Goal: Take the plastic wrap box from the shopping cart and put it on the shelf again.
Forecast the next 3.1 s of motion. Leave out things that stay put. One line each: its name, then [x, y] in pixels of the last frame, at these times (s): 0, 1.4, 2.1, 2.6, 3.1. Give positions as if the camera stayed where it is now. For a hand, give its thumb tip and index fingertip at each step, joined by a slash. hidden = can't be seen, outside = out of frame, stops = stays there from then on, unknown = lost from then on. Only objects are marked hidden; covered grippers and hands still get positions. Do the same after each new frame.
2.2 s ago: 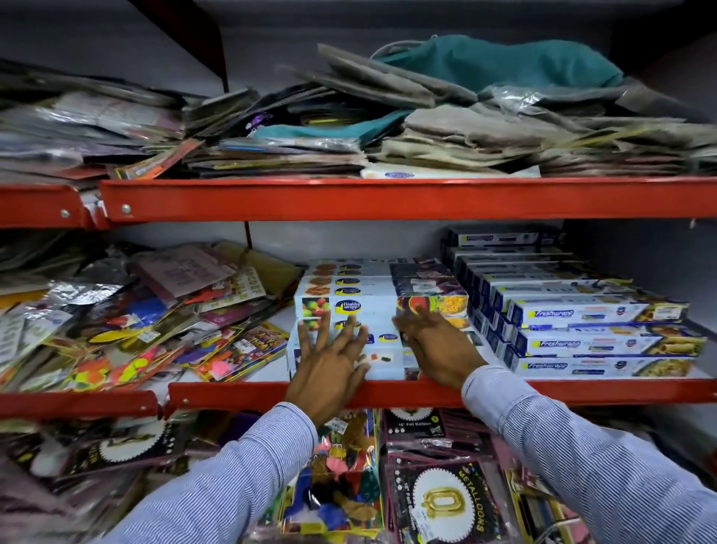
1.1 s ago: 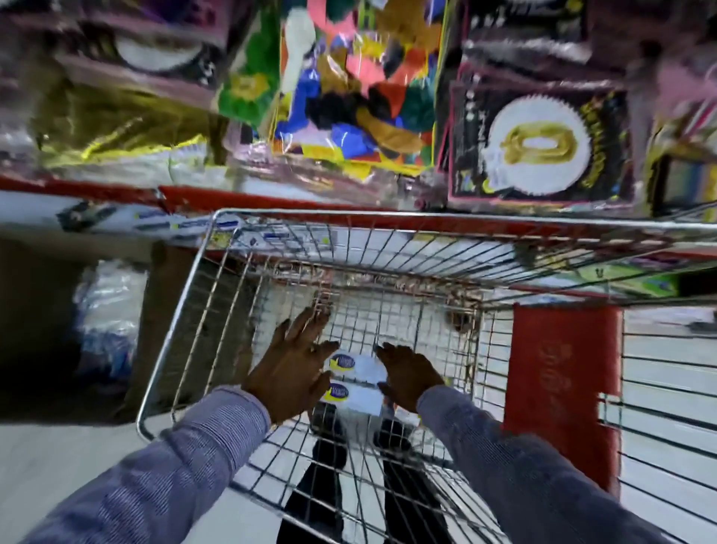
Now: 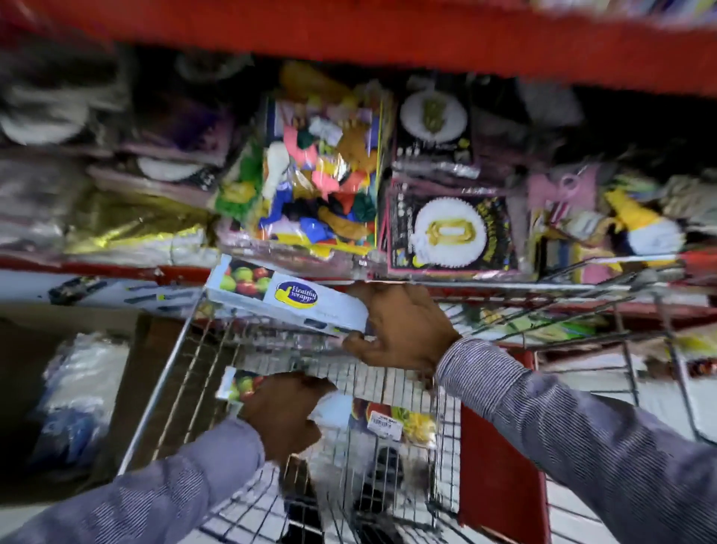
light blue plastic wrap box: [325, 307] outside outside outside outside
light blue plastic wrap box: [327, 408] outside outside outside outside
left hand: [313, 429]/[332, 388] outside outside outside outside
right hand: [344, 334]/[343, 292] outside outside outside outside

